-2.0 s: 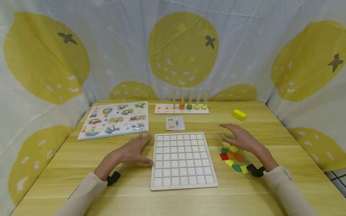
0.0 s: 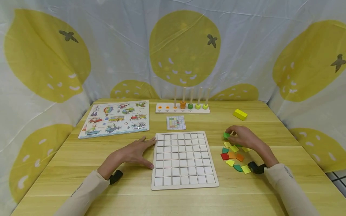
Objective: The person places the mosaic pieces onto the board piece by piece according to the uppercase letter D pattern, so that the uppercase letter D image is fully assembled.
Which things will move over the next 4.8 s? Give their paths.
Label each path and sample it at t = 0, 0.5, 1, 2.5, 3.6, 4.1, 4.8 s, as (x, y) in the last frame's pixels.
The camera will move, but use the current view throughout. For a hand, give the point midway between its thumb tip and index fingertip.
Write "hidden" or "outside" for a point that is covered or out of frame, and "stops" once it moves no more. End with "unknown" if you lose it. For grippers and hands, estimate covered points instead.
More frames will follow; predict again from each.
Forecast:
green square tile: (227, 136) (208, 133) (198, 134) (172, 141) (168, 142) stops
right hand: (224, 137) (205, 135) (195, 136) (168, 143) (164, 144) (163, 144) (170, 139)

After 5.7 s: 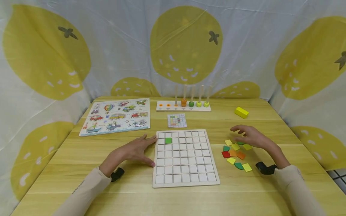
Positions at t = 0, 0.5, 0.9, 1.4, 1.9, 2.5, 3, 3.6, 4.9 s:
green square tile: (240, 143) (240, 142) (239, 141) (239, 141) (235, 141) (236, 140) (236, 140) (225, 129) (185, 135)
right hand: (229, 135) (236, 144) (235, 143) (234, 143) (231, 138) (233, 142) (233, 142) (221, 131) (181, 135)

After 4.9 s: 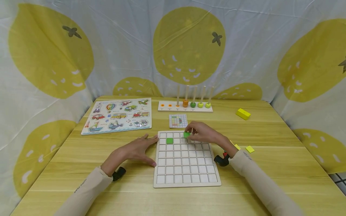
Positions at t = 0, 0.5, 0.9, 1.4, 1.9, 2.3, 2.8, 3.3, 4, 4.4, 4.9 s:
green square tile: (187, 135) (181, 138) (180, 139) (178, 140) stops
right hand: (183, 136) (177, 139) (176, 140) (174, 141) (173, 141) (172, 141) (172, 142) (172, 142) (172, 141) (177, 138) (205, 128)

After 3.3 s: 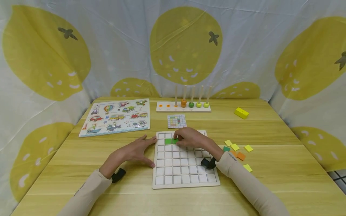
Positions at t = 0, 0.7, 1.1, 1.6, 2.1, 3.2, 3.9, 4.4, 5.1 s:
yellow square tile: (228, 143) (228, 143) (228, 143) (228, 143) (228, 143) (226, 138) (212, 129) (200, 131) (188, 137)
right hand: (171, 142) (171, 142) (175, 138) (203, 128) (221, 135) (222, 140) (209, 131) (196, 133) (183, 139)

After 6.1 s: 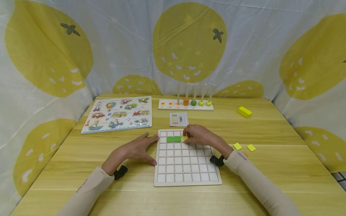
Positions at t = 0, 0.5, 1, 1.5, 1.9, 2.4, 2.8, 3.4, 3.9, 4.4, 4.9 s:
right hand: (180, 140) (180, 140) (180, 140) (188, 134) (212, 130) (228, 135) (234, 140) (233, 145) (227, 147) stops

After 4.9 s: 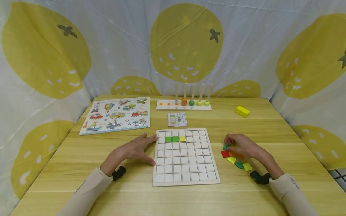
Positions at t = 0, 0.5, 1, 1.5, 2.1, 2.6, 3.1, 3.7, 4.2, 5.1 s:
teal quarter-circle tile: (226, 146) (225, 145) (217, 136) (207, 135) (199, 137) (193, 140) (192, 144) stops
right hand: (224, 148) (223, 145) (214, 138) (202, 136) (196, 137) (190, 140) (187, 142) (187, 143) (186, 145) (186, 146)

